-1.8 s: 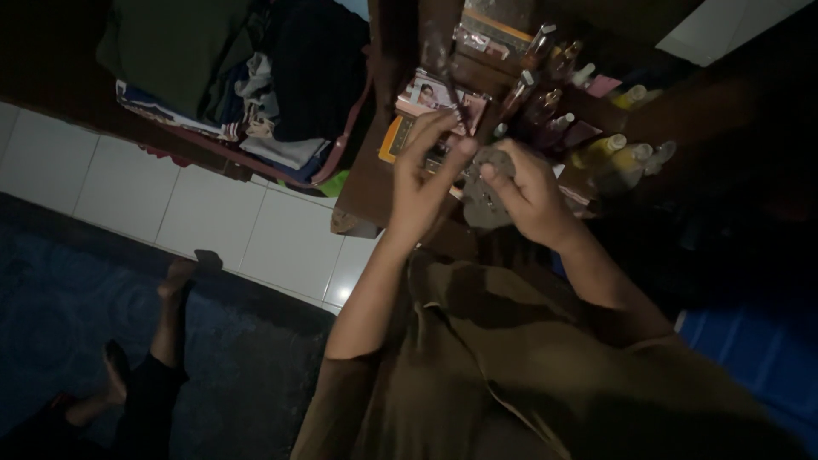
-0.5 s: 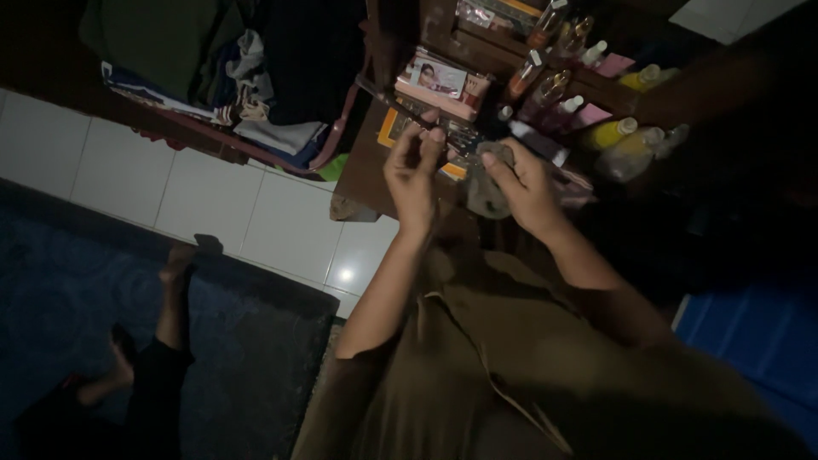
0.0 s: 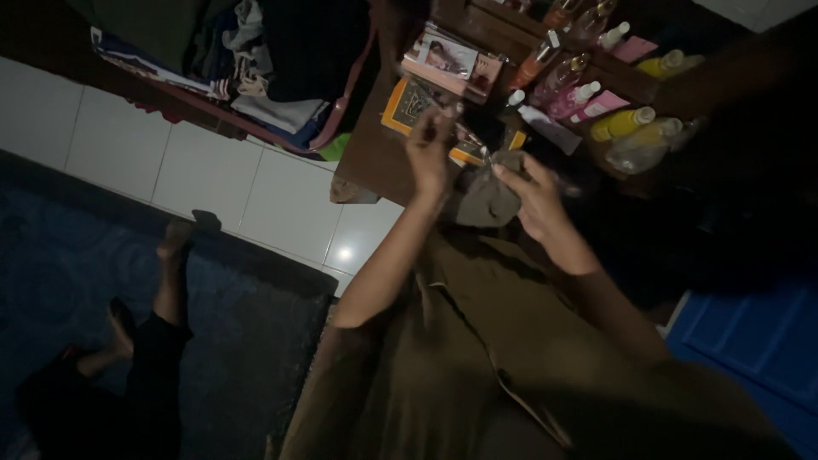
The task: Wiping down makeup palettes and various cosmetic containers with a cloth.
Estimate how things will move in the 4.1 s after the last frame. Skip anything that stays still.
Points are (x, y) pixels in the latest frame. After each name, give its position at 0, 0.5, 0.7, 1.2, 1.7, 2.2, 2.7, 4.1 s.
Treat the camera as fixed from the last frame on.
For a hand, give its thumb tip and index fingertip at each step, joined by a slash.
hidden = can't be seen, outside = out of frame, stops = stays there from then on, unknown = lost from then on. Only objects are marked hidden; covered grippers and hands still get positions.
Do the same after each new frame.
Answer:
grey cloth: (488, 195) (505, 190) (503, 189) (497, 195) (495, 187) (492, 214) (495, 214) (529, 200)
thin makeup brush: (450, 119) (424, 93) (423, 93) (460, 95) (461, 91) (462, 70) (472, 55) (500, 23)
left hand: (444, 112)/(446, 106) (436, 101)/(434, 81) (440, 103)/(438, 81) (481, 129)/(484, 110) (484, 124)/(477, 105) (483, 68)/(460, 65) (485, 58)/(465, 54) (504, 123)/(499, 105)
right hand: (499, 168)/(498, 161) (518, 163)/(517, 157) (515, 162)/(515, 157) (507, 168)/(507, 162) (512, 151)/(500, 152) (507, 180)/(498, 183) (504, 184)/(493, 190) (548, 175)/(535, 172)

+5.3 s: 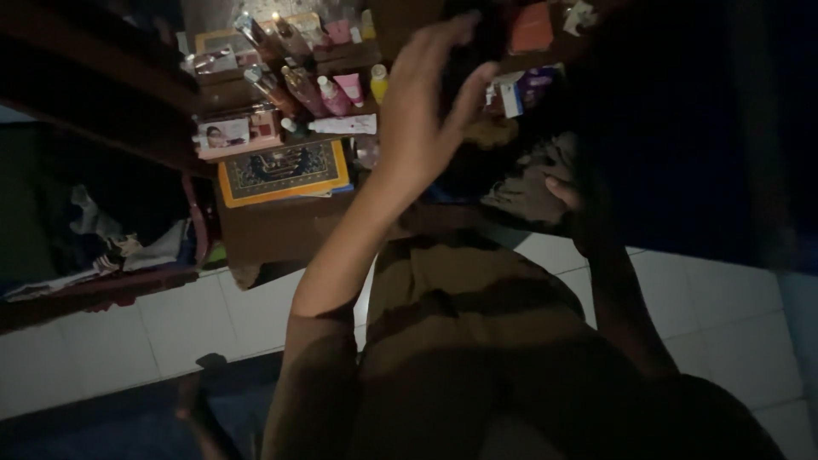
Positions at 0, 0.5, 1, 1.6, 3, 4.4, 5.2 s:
grey cloth: (534, 183) (534, 200) (544, 187) (515, 85) (442, 154) (445, 123) (511, 66)
white and yellow cosmetic tube: hidden hidden hidden (491, 50) (440, 86) (434, 162) (457, 137)
right hand: (539, 184)/(533, 164) (552, 198)/(539, 170) (566, 178)/(570, 141) (496, 108)/(535, 45) (443, 161)/(438, 115) (440, 120)/(440, 78) (489, 73)/(502, 46)

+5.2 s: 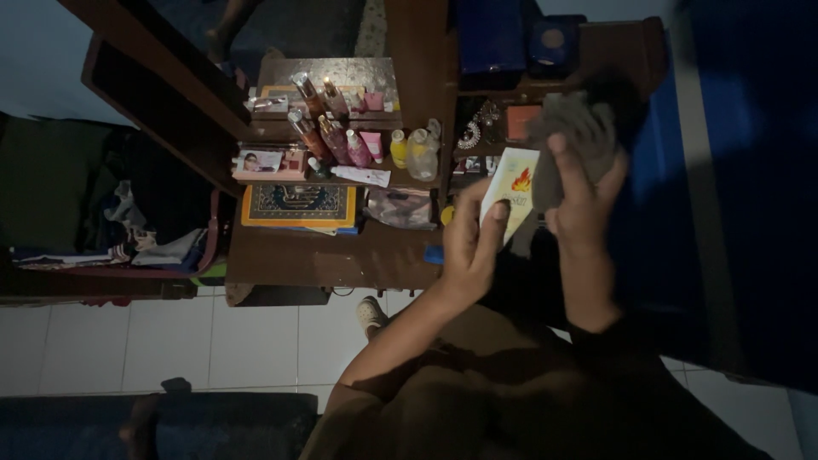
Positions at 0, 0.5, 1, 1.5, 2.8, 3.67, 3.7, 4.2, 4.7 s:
grey cloth: (571, 143) (531, 173) (490, 204) (493, 206) (503, 197) (501, 226) (508, 219) (497, 195) (489, 205)
white and yellow cosmetic tube: (513, 194) (491, 179) (488, 194) (472, 188) (469, 201) (458, 157) (459, 157) (442, 150) (453, 157)
left hand: (500, 209)/(505, 184) (478, 196)/(483, 152) (454, 202)/(485, 185) (435, 184)/(475, 154) (421, 192)/(469, 160) (433, 149)/(473, 141) (435, 149)/(472, 142) (434, 158)/(439, 132) (438, 166)/(428, 125)
right hand: (551, 145)/(566, 124) (510, 189)/(532, 161) (481, 205)/(493, 170) (491, 207)/(496, 172) (492, 190)/(504, 169) (477, 206)/(499, 193) (480, 205)/(504, 192) (485, 204)/(507, 166) (476, 213)/(489, 175)

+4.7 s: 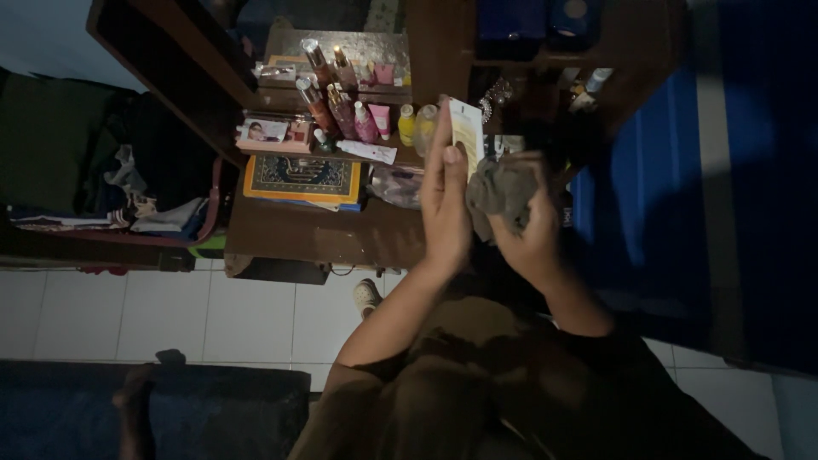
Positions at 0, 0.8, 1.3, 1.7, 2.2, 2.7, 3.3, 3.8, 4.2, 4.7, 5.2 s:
grey cloth: (501, 195) (502, 179) (525, 156) (504, 177) (488, 225) (517, 184) (499, 176) (523, 166) (502, 180) (554, 151) (521, 201)
white and yellow cosmetic tube: (468, 143) (477, 191) (498, 209) (475, 149) (468, 147) (474, 162) (462, 171) (491, 210) (497, 204) (505, 195) (481, 125)
left hand: (452, 153)/(444, 107) (452, 170)/(488, 162) (480, 185)/(502, 157) (447, 159)/(482, 137) (438, 140)/(471, 132) (454, 155)/(440, 110) (412, 160)/(461, 112) (471, 178)/(498, 161) (471, 178)/(494, 155) (488, 180)/(515, 177) (452, 128)/(482, 133)
right hand: (486, 203)/(504, 164) (499, 187)/(505, 131) (504, 166)/(528, 108) (488, 195)/(505, 149) (476, 209)/(488, 186) (494, 204)/(520, 163) (484, 201)/(507, 154) (500, 182)/(527, 121) (494, 189)/(503, 135) (530, 162)/(556, 123) (506, 198)/(511, 168)

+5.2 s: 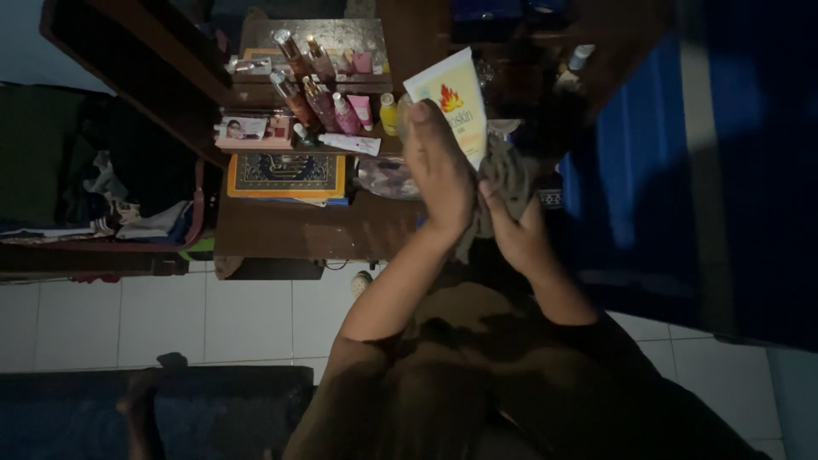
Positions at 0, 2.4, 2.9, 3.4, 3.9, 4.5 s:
grey cloth: (504, 185) (580, 184) (572, 185) (578, 183) (557, 162) (567, 168)
white and yellow cosmetic tube: (458, 110) outside outside hidden hidden hidden
dark blue compact case: hidden hidden hidden (610, 2) (571, 84) (527, 174)
right hand: (488, 183)/(492, 152) (603, 153)/(583, 152) (596, 158)/(578, 150) (604, 155)/(581, 143) (534, 178)/(566, 137) (546, 169)/(552, 149)

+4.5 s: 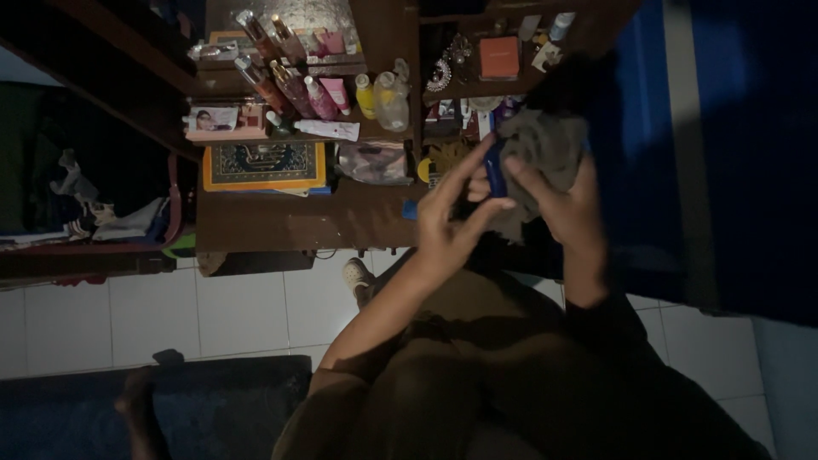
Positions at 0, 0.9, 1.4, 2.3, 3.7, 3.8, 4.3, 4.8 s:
grey cloth: (542, 156) (523, 166) (543, 151) (523, 157) (544, 161) (550, 160) (513, 163) (532, 150)
dark blue compact case: (495, 169) (497, 175) (498, 179) (479, 176) (495, 191) (496, 191) (467, 164) (472, 171)
left hand: (510, 201)/(487, 144) (495, 212)/(484, 156) (510, 208)/(488, 153) (492, 201)/(472, 150) (498, 213)/(496, 158) (495, 213)/(497, 160) (463, 190)/(472, 151) (467, 192)/(469, 151)
right hand: (521, 159)/(527, 137) (498, 183)/(501, 163) (522, 154)/(525, 140) (499, 173)/(509, 147) (512, 173)/(528, 138) (517, 165)/(534, 138) (476, 181)/(490, 144) (501, 159)/(515, 130)

